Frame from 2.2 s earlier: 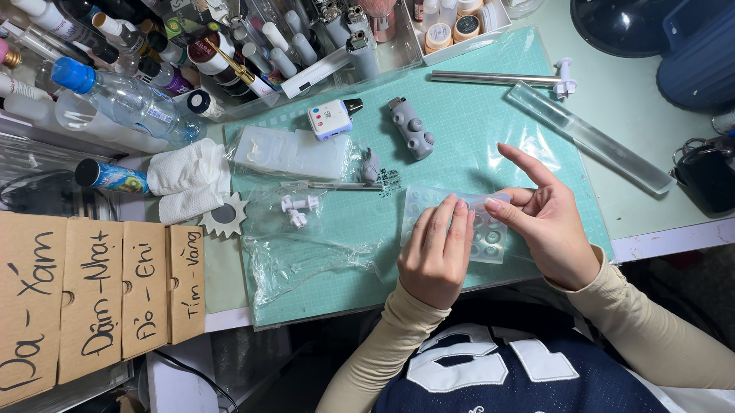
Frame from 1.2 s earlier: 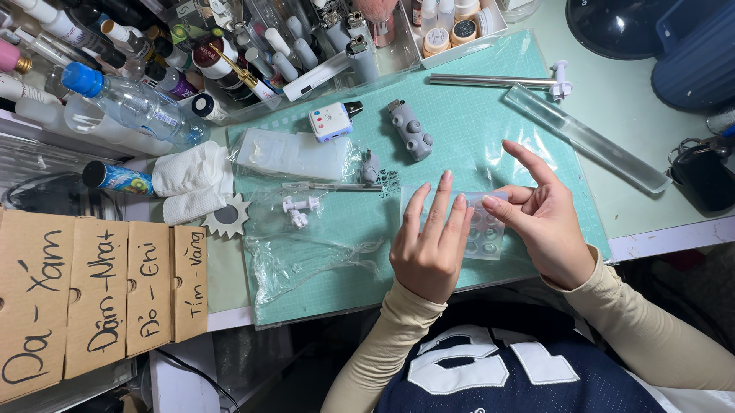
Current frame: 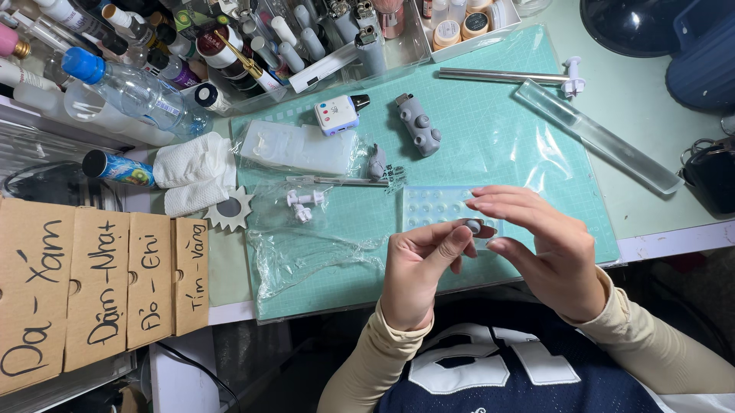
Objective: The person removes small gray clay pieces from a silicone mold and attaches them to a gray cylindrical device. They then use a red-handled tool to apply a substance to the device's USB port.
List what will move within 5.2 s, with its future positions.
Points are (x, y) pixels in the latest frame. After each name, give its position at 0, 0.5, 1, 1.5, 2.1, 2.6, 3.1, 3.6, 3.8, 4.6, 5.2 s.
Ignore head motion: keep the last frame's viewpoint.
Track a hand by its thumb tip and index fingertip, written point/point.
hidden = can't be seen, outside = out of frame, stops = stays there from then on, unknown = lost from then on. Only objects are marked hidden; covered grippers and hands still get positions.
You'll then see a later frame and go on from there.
small gray clay piece: (473, 226) (475, 228) (479, 226) (480, 221) (449, 53) (445, 87) (443, 98) (442, 107) (450, 124) (451, 132) hidden
gray clay-covered cylindrical device: (418, 126) (418, 126) (418, 126) (418, 126) (418, 126) (419, 113) (432, 110) (441, 125) (446, 139) stops
left hand: (464, 233)/(479, 225) (473, 239)/(477, 223) (473, 234)/(478, 230) (473, 229)/(477, 221) (447, 151)/(406, 53) (438, 146)/(396, 46) (454, 152)/(398, 55) (461, 172)/(413, 78) (462, 185)/(423, 133) (463, 187)/(429, 138) (467, 187)/(441, 153)
right hand: (484, 243)/(480, 203) (489, 235)/(476, 215) (500, 226)/(478, 216) (494, 223)/(473, 212) (459, 61)/(451, 59) (455, 91)/(447, 85) (451, 104)/(444, 88) (454, 111)/(450, 86) (461, 124)/(457, 104) (461, 133)/(456, 110) (455, 144)/(458, 128)

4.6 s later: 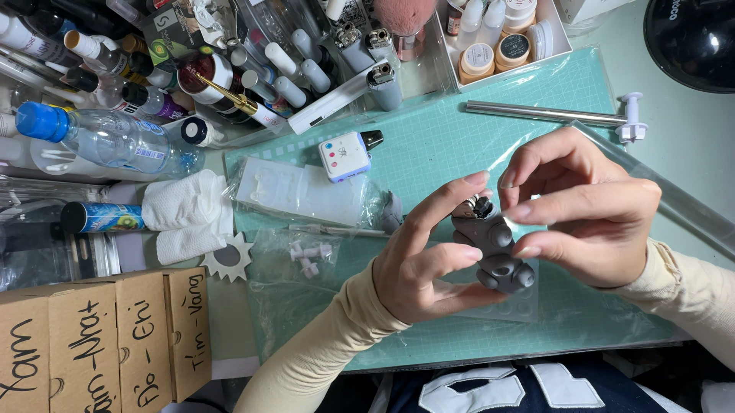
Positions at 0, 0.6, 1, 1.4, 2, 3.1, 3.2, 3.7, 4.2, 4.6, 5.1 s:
gray clay-covered cylindrical device: (493, 244) (495, 246) (492, 261) (488, 255) (482, 249) (487, 228) (487, 229) (487, 235) (503, 256) (482, 244) (475, 237)
left hand: (508, 292)/(473, 248) (513, 293)/(490, 273) (519, 318)/(480, 225) (515, 308)/(475, 224) (513, 305)/(461, 212) (508, 283)/(447, 204) (509, 283)/(448, 208) (514, 287)/(463, 225) (525, 324)/(483, 244) (521, 310)/(467, 198) (516, 292)/(456, 195)
right hand: (519, 251)/(513, 220) (513, 274)/(517, 253) (551, 256)/(537, 209) (550, 328)/(611, 244) (545, 331)/(596, 249) (553, 328)/(578, 286) (544, 333)/(562, 298) (557, 310)/(606, 276) (541, 232)/(633, 93) (582, 283)/(689, 193) (583, 299)/(635, 173)

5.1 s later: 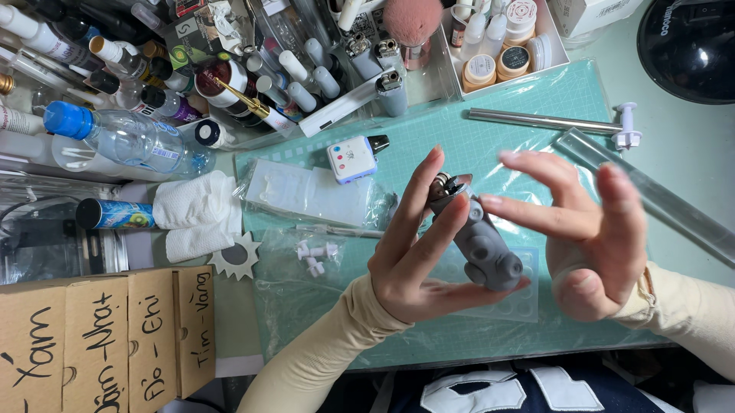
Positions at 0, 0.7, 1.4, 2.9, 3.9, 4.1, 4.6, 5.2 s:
gray clay-covered cylindrical device: (478, 235) (475, 234) (473, 227) (490, 248) (497, 237) (491, 227) (481, 217) (473, 230)
left hand: (516, 290)/(461, 193) (504, 281)/(461, 198) (499, 266)/(471, 190) (507, 287)/(481, 225) (507, 267)/(487, 209) (494, 249)/(486, 208) (497, 259)/(464, 190) (496, 265)/(437, 206)
right hand: (579, 293)/(625, 174) (556, 242)/(601, 164) (520, 300)/(521, 262) (520, 217)/(466, 199) (522, 195)/(469, 199) (524, 189)/(469, 188) (518, 191)/(468, 194) (532, 220)/(493, 182)

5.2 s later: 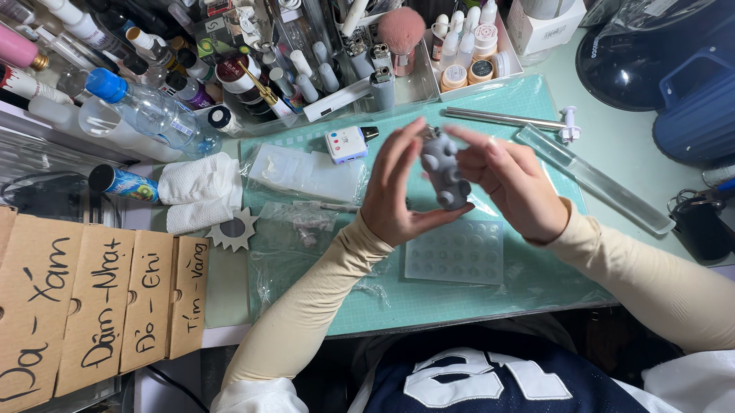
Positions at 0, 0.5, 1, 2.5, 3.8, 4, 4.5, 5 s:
gray clay-covered cylindrical device: (443, 170) (433, 180) (443, 191) (446, 161) (455, 178) (457, 181) (451, 178) (456, 182)
left hand: (464, 212)/(415, 136) (455, 234)/(389, 128) (460, 247)/(409, 136) (465, 198)/(440, 130) (476, 225)/(455, 149) (476, 226)/(459, 154) (474, 225)/(447, 150) (476, 240)/(450, 145)
right hand: (485, 156)/(458, 134) (469, 236)/(495, 170) (462, 233)/(490, 185) (483, 184)/(483, 126) (471, 201)/(501, 138) (472, 201)/(500, 138) (475, 204)/(517, 140) (476, 201)/(512, 129)

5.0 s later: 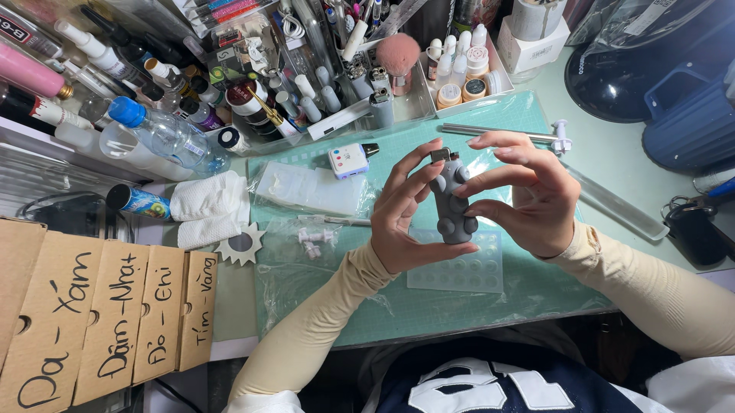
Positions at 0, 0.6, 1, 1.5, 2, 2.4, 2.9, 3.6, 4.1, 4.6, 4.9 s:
translucent silicone mold with round cavities: (455, 263) (455, 263) (455, 263) (455, 263) (455, 263) (455, 263) (455, 263) (444, 274) (275, 316) (304, 295) (304, 295)
gray clay-covered cylindrical device: (452, 198) (457, 202) (459, 206) (455, 195) (431, 165) (436, 173) (431, 176) stops
gray clay lump: hidden hidden hidden hidden hidden hidden hidden hidden (128, 317) (427, 279) (456, 287)
left hand: (472, 252)/(442, 163) (477, 254)/(451, 167) (477, 256)/(457, 171) (470, 242)/(444, 161) (443, 205)/(424, 136) (454, 216)/(426, 136) (430, 207)/(406, 152) (377, 229)/(380, 200) (175, 336)/(88, 291) (440, 308)/(423, 270) (497, 303)/(501, 285)
right hand: (470, 215)/(498, 147) (477, 200)/(510, 129) (476, 197)/(507, 126) (486, 171)/(519, 97) (477, 147)/(441, 132) (490, 134)/(472, 99) (483, 147)/(469, 116) (460, 299)/(438, 255) (269, 313)/(260, 288) (461, 285)/(445, 246) (482, 324)/(474, 287)

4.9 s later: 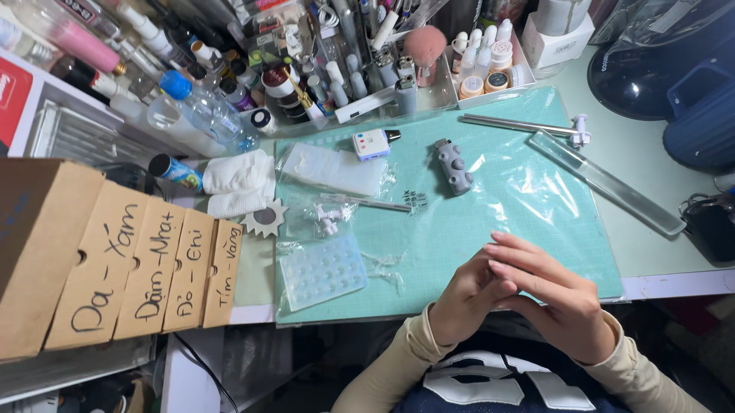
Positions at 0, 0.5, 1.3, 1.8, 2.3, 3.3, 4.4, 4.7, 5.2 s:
gray clay lump: (474, 264) (517, 282) (508, 269) (508, 264) (470, 248) (474, 277) (475, 293) hidden hidden
left hand: (513, 284)/(517, 270) (519, 304)/(509, 282) (519, 290)/(506, 257) (518, 281)/(493, 249) (469, 229)/(443, 166) (443, 289)/(430, 175) (435, 353)/(421, 215) (489, 339)/(478, 214) (529, 259)/(485, 208)
right hand: (497, 303)/(491, 264) (510, 314)/(496, 280) (521, 276)/(499, 220) (520, 266)/(501, 241) (520, 249)/(475, 198) (534, 274)/(475, 201) (488, 299)/(470, 239) (606, 290)/(531, 183) (530, 288)/(459, 204)

